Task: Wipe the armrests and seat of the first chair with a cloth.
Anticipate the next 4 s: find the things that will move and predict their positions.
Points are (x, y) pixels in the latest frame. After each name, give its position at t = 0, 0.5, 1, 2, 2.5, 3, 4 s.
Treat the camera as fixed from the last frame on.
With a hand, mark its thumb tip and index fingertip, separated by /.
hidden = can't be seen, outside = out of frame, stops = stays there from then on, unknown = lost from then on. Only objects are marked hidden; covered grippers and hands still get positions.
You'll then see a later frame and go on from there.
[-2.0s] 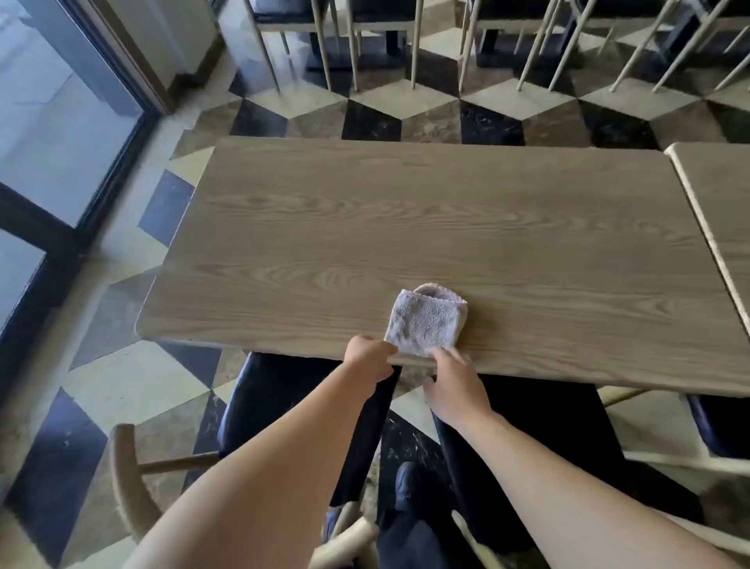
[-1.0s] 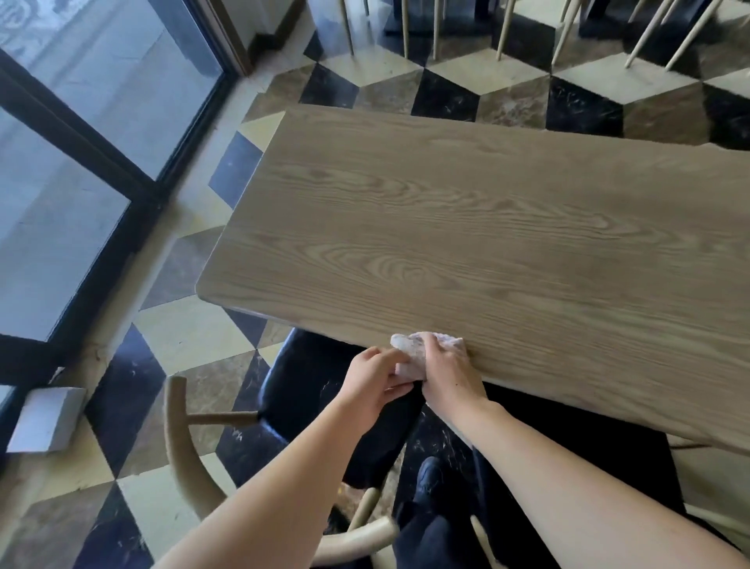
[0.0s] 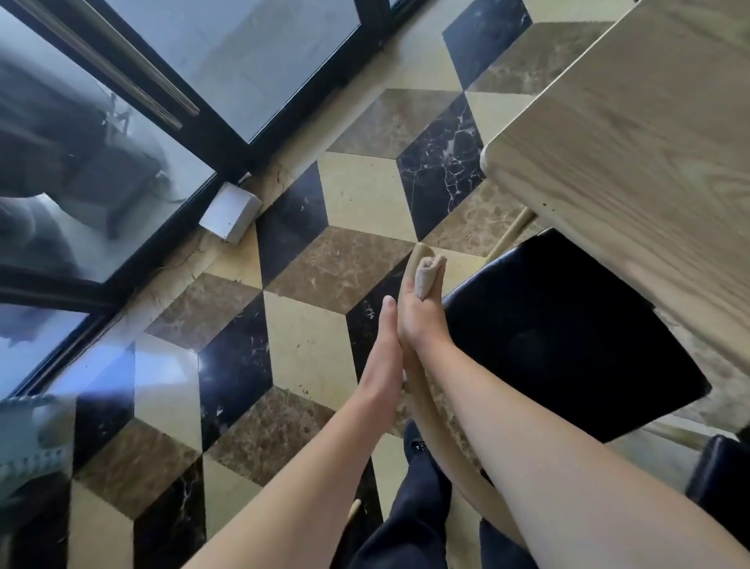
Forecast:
small pale cleaning cloth: (427, 277) (452, 457) (605, 568) (407, 288) (536, 528) (586, 566) (436, 295)
left hand: (392, 302)/(415, 315) (484, 348)/(433, 336) (450, 320)/(409, 303) (320, 303)/(347, 304) (413, 336)/(429, 333) (420, 335)/(402, 325) (437, 263)/(437, 240)
right hand: (405, 275)/(435, 264) (452, 477)/(459, 412) outside/(578, 513) (395, 348)/(389, 333) outside outside/(553, 526) (426, 294)/(416, 282)

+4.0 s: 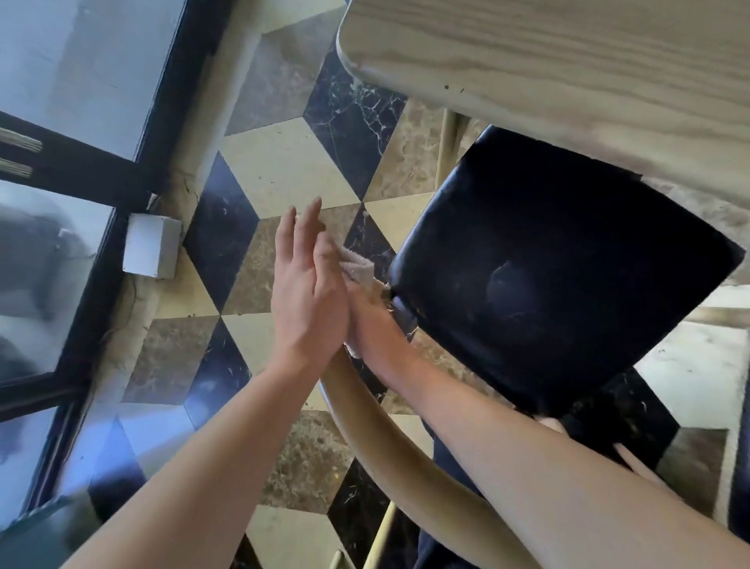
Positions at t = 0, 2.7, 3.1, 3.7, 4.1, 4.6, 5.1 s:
small pale cleaning cloth: (356, 272) (474, 319) (658, 463) (567, 438) (548, 491) (554, 446) (589, 438)
left hand: (318, 236)/(315, 199) (390, 257)/(364, 208) (637, 534)/(606, 441) (622, 513)/(592, 436) (625, 513)/(588, 435) (618, 508)/(582, 437) (627, 493)/(622, 429)
right hand: (339, 278)/(325, 264) (476, 341)/(471, 334) (655, 487)/(650, 476) (573, 442)/(553, 449) (553, 490)/(563, 501) (557, 448)/(556, 464) (586, 412)/(586, 441)

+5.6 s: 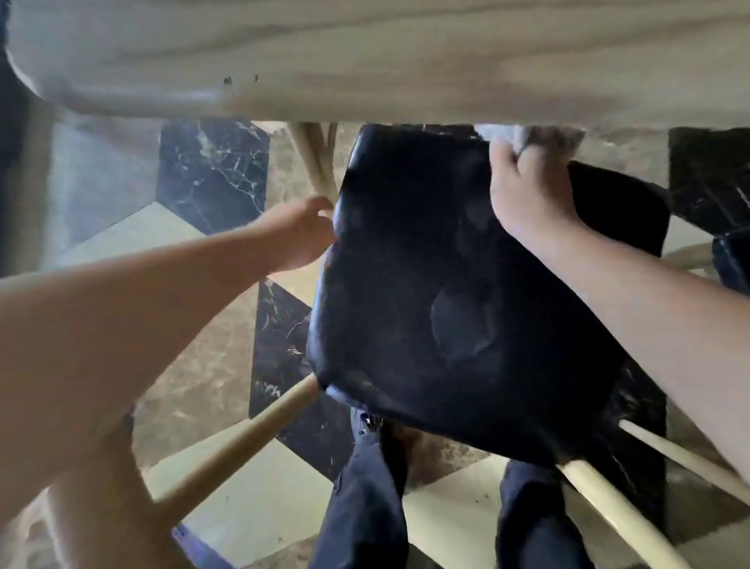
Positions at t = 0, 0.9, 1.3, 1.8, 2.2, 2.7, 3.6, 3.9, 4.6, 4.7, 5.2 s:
small pale cleaning cloth: (530, 138) (336, 268) (345, 382) (343, 384) (434, 201) (502, 204) (600, 340) (526, 431) (367, 364) (383, 323) (466, 246)
left hand: (325, 222)/(331, 208) (382, 113)/(387, 142) (352, 127)/(344, 150) (361, 203)/(363, 174) (374, 208)/(371, 185) (394, 204)/(381, 188) (363, 282)/(395, 227) (363, 280)/(396, 227) (357, 266)/(391, 223) (356, 268)/(380, 213) (355, 276)/(391, 224)
right hand: (498, 145)/(505, 161) (325, 313)/(307, 276) (362, 431)/(332, 409) (362, 411)/(330, 397) (449, 241)/(420, 203) (466, 250)/(479, 191) (554, 389)/(589, 329) (468, 459)/(515, 419) (392, 403)/(364, 378) (411, 356)/(377, 334) (478, 288)/(451, 257)

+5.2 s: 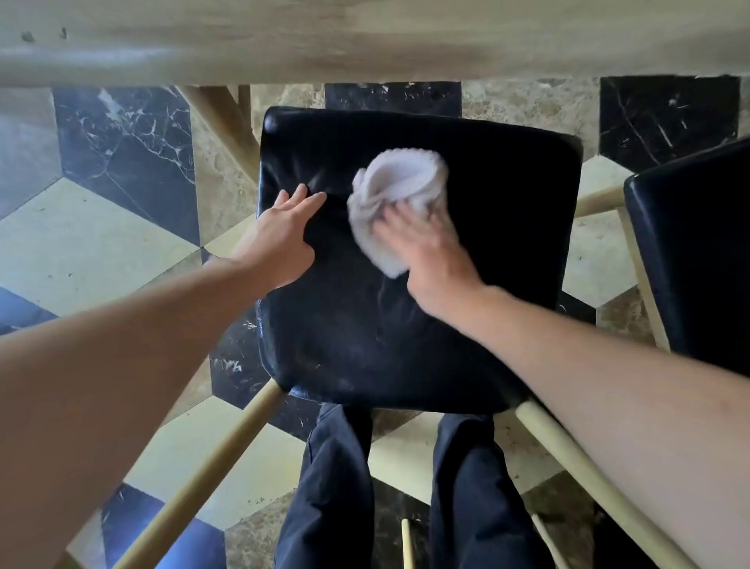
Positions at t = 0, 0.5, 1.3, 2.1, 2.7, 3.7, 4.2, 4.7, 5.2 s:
small pale cleaning cloth: (397, 205) (423, 359) (384, 381) (337, 356) (355, 129) (519, 171) (495, 385) (529, 197) (380, 308)
left hand: (287, 246)/(320, 187) (293, 252)/(320, 188) (288, 251)/(320, 188) (272, 247)/(320, 190) (231, 163)/(238, 141) (412, 288)/(380, 196) (412, 309)/(382, 207) (325, 264)/(332, 211) (317, 303)/(326, 243)
right hand: (411, 247)/(384, 218) (468, 368)/(436, 369) (430, 413)/(393, 400) (371, 408)/(341, 383) (341, 168)/(329, 106) (555, 226)/(510, 181) (451, 388)/(484, 358) (489, 201)/(519, 180) (394, 364)/(366, 327)

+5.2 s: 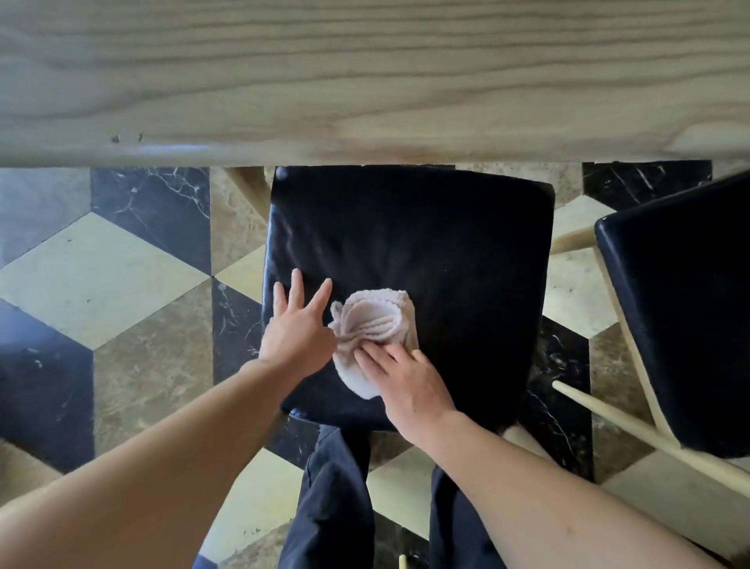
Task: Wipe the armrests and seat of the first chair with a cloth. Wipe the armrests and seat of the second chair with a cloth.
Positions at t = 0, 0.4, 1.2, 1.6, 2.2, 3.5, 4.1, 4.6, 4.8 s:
small pale cleaning cloth: (374, 336) (432, 361) hidden hidden outside outside outside outside outside
left hand: (317, 330)/(326, 276) (393, 354)/(423, 325) unknown
right hand: (386, 388)/(361, 352) (441, 349)/(415, 344) unknown

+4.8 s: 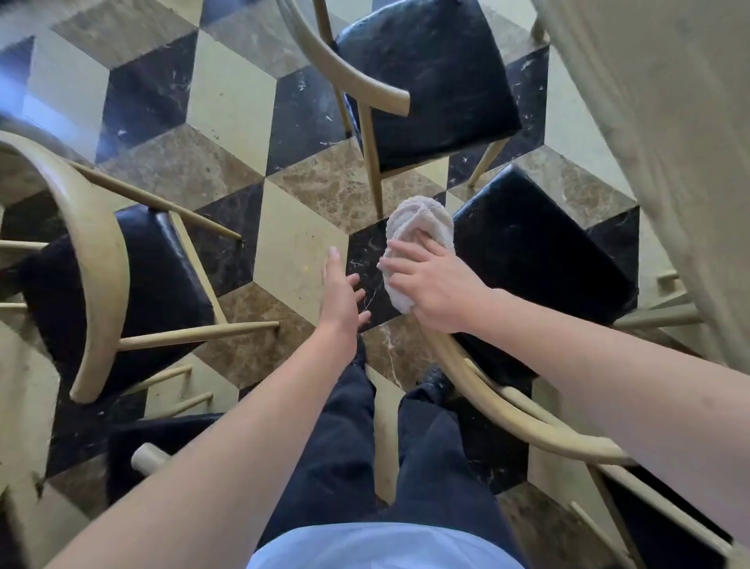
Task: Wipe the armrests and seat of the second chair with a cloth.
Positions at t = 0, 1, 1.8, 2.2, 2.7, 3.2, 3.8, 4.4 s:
small pale cleaning cloth: (417, 244) (613, 445) (416, 290) (423, 208) (444, 219) (409, 256) (442, 248) (408, 256)
left hand: (334, 251)/(341, 255) (436, 295)/(430, 292) (357, 231)/(378, 235) (374, 213)/(387, 212) (449, 199)/(446, 182) (445, 206)/(447, 181) (445, 207)/(443, 184) (444, 205)/(441, 186)
right hand: (411, 297)/(393, 280) (653, 489)/(620, 473) (429, 333)/(395, 318) (414, 241)/(400, 200) (436, 209)/(412, 212) (416, 252)/(402, 252) (425, 245)/(413, 232) (419, 255)/(409, 258)

